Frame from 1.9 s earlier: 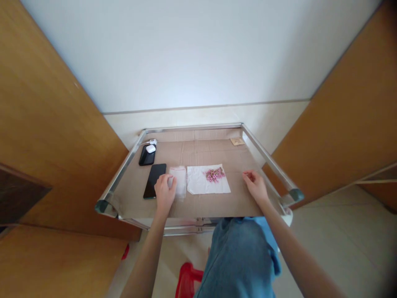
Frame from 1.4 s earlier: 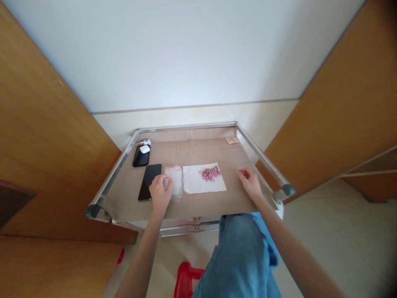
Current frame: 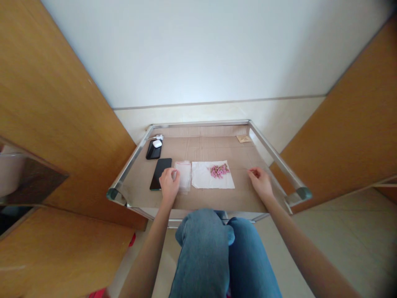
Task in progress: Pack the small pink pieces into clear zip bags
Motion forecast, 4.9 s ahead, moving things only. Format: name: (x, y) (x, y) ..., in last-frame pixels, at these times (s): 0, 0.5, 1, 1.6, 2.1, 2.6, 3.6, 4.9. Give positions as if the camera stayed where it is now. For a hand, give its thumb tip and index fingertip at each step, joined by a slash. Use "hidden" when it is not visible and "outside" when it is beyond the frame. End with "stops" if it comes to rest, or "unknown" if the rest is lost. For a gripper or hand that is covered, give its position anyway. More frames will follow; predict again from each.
clear zip bag: (183, 175) (183, 175) (183, 175) (183, 175) (183, 175) (183, 171) (207, 174) (215, 179)
left hand: (177, 172)/(177, 172) (178, 173)/(178, 173) (178, 172)/(177, 170) (178, 172)/(176, 170) (187, 172)/(176, 165) (192, 169)/(176, 164) (215, 179)/(206, 166) (221, 185)/(216, 169)
right hand: (249, 172)/(249, 173) (248, 172)/(249, 173) (248, 172)/(248, 173) (247, 172)/(247, 174) (248, 172)/(247, 174) (248, 172)/(247, 174) (236, 172)/(236, 171) (223, 175)/(220, 175)

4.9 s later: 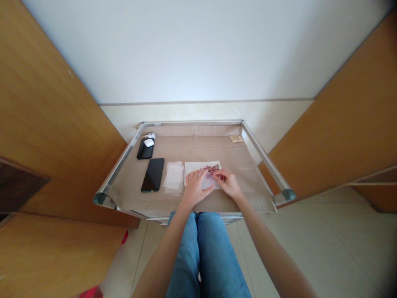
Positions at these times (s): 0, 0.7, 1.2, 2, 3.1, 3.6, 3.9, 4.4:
left hand: (213, 186)/(208, 170) (212, 186)/(209, 171) (213, 186)/(206, 172) (205, 180)/(203, 176) (201, 178)/(205, 176) (200, 178)/(202, 176) (210, 181)/(204, 171) (214, 188)/(206, 171)
right hand: (215, 176)/(212, 176) (210, 182)/(209, 181) (214, 178)/(212, 180) (223, 171)/(221, 170) (213, 176)/(212, 175) (218, 173)/(218, 173) (216, 176)/(217, 176) (215, 178)/(215, 177)

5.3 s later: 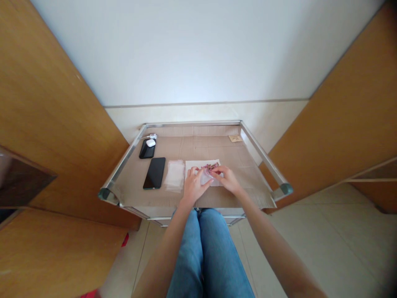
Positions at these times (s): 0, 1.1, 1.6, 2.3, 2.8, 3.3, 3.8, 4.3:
right hand: (213, 173)/(210, 173) (215, 173)/(214, 174) (218, 170)/(217, 171) (221, 170)/(221, 171) (215, 173)/(213, 174) (221, 170)/(220, 171) stops

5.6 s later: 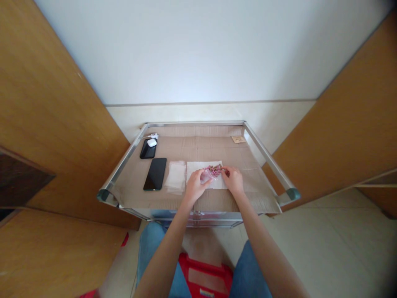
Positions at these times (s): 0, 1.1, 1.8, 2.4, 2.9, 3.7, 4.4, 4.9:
left hand: (212, 180)/(206, 172) (207, 178)/(202, 172) (208, 180)/(204, 173) (207, 179)/(204, 172) (202, 173)/(200, 171) (201, 173)/(202, 177) stops
right hand: (223, 171)/(221, 169) (223, 171)/(221, 169) (226, 169)/(222, 169) (215, 175)/(211, 176) (214, 175)/(212, 174) (213, 172)/(212, 170) stops

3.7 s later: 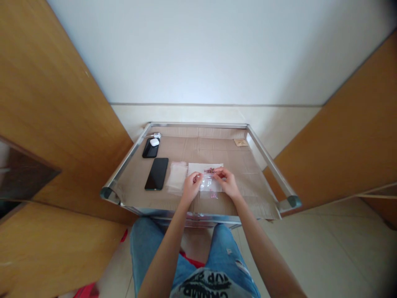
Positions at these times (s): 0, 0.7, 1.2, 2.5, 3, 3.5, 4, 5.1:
clear zip bag: (209, 185) (209, 186) (209, 186) (208, 188) (208, 192) (209, 195) (208, 194) (209, 188)
left hand: (203, 175)/(203, 179) (204, 175)/(202, 181) (204, 175)/(204, 179) (205, 178)/(205, 181) (207, 180)/(208, 184) (208, 183)/(209, 183) (208, 182)/(209, 183) (203, 175)/(206, 177)
right hand: (215, 175)/(213, 173) (211, 177)/(211, 173) (213, 176)/(212, 173) (212, 178)/(211, 175) (211, 181)/(210, 176) (210, 183)/(209, 179) (210, 182)/(209, 175) (213, 177)/(212, 175)

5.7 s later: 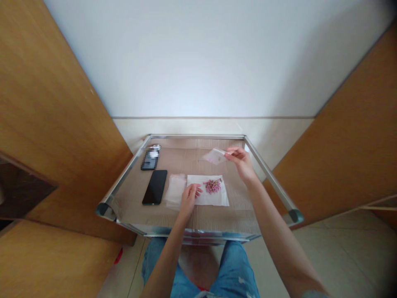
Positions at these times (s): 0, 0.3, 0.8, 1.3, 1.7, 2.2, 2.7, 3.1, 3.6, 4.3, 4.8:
clear zip bag: (214, 156) (212, 158) (197, 167) stops
clear zip bag: (176, 190) (176, 190) (176, 190) (176, 190) (176, 190) (176, 190) (178, 182) (197, 182) (204, 185) stops
left hand: (195, 185)/(201, 187) (196, 185)/(201, 187) (199, 186)/(202, 188) (200, 186)/(202, 188) (199, 186)/(202, 189) (193, 189)/(192, 187) (184, 182)/(172, 173) (203, 184)/(197, 171) (207, 187)/(202, 175) (206, 185)/(200, 174) (208, 188)/(202, 175)
right hand: (225, 153)/(224, 151) (214, 155)/(214, 154) (199, 160)/(197, 156) (203, 172)/(200, 170) (201, 174)/(197, 172) (228, 183)/(227, 182) (226, 181)/(224, 179) (221, 178)/(218, 177) (214, 179)/(213, 179) (212, 178)/(212, 178) (211, 177)/(210, 177)

